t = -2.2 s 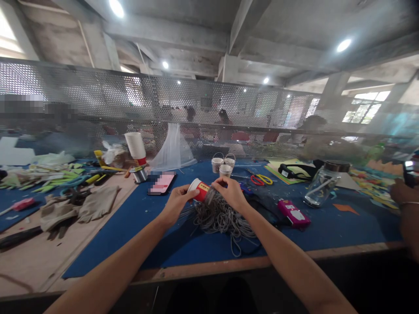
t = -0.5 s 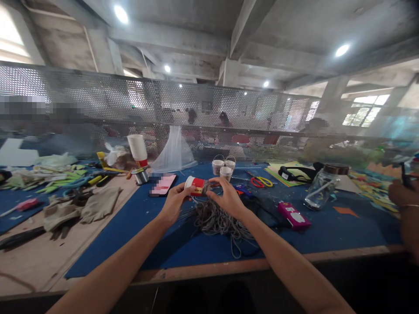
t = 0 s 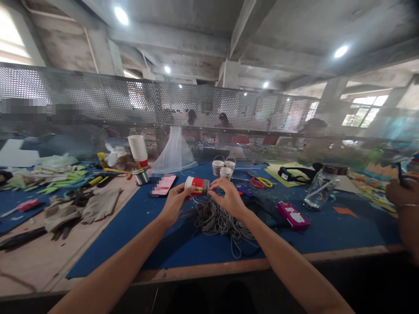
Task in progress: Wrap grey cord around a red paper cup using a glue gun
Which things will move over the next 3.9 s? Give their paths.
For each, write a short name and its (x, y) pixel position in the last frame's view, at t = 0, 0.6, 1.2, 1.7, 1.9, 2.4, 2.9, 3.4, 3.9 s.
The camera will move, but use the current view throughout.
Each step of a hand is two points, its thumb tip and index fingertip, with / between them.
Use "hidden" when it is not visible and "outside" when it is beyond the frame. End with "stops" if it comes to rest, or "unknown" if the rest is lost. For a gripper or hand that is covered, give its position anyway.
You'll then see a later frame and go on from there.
blue hot glue gun: (241, 188) (241, 188) (243, 183) (238, 171) (239, 170) (233, 176) (224, 187) stops
right hand: (211, 192)/(211, 192) (247, 192)/(250, 191) (247, 185)/(246, 192) (242, 181)/(243, 180) (240, 179)/(240, 183) (229, 187)/(226, 188) (221, 197)/(225, 200) stops

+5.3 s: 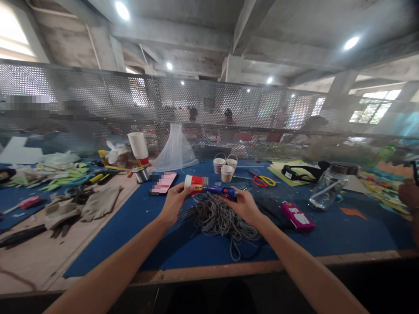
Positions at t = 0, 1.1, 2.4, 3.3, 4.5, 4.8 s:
blue hot glue gun: (223, 192) (224, 189) (226, 187) (237, 179) (241, 187) (242, 190)
right hand: (222, 198)/(227, 198) (223, 196)/(227, 196) (225, 193)/(228, 193) (237, 183)/(239, 187) (217, 188)/(218, 185) (205, 192)/(207, 189)

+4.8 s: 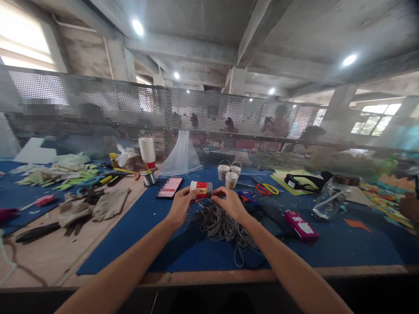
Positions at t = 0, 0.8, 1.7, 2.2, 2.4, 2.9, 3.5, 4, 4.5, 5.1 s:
red and white paper cup: (201, 189) (206, 193) stops
left hand: (200, 188)/(202, 187) (206, 193)/(208, 194) (207, 195)/(209, 197) stops
right hand: (212, 197)/(213, 194) (218, 190)/(217, 192) stops

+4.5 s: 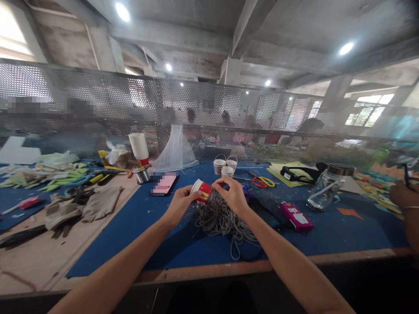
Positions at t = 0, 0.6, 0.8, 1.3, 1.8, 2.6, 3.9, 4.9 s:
red and white paper cup: (203, 192) (203, 192) (203, 192) (203, 192) (203, 191) (203, 189) (198, 187) (196, 186)
left hand: (203, 192)/(205, 194) (203, 192)/(205, 194) (203, 192)/(204, 195) (204, 193)/(205, 195) (203, 192)/(205, 195) (202, 191)/(204, 192) (197, 186)/(200, 185) (194, 184)/(196, 184)
right hand: (215, 184)/(215, 187) (215, 185)/(214, 187) (215, 185)/(215, 187) (216, 184)/(216, 187) (216, 184)/(216, 186) (218, 181)/(215, 185) (216, 186)/(215, 187) (234, 179)/(234, 179)

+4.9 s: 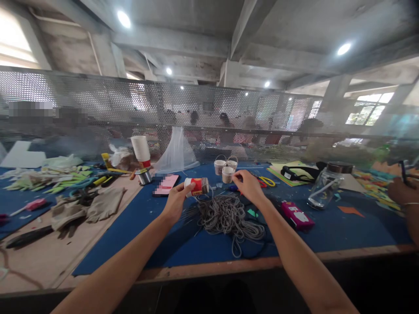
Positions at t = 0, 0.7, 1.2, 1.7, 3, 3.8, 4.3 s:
blue hot glue gun: (236, 188) (240, 188) (237, 167) (227, 174) (226, 180) (222, 187) (222, 188)
right hand: (234, 178)/(234, 179) (244, 194)/(249, 196) (244, 176)/(243, 176) (226, 184)/(226, 183) (222, 188)/(225, 195) (220, 194)/(223, 191) (220, 194)/(223, 191)

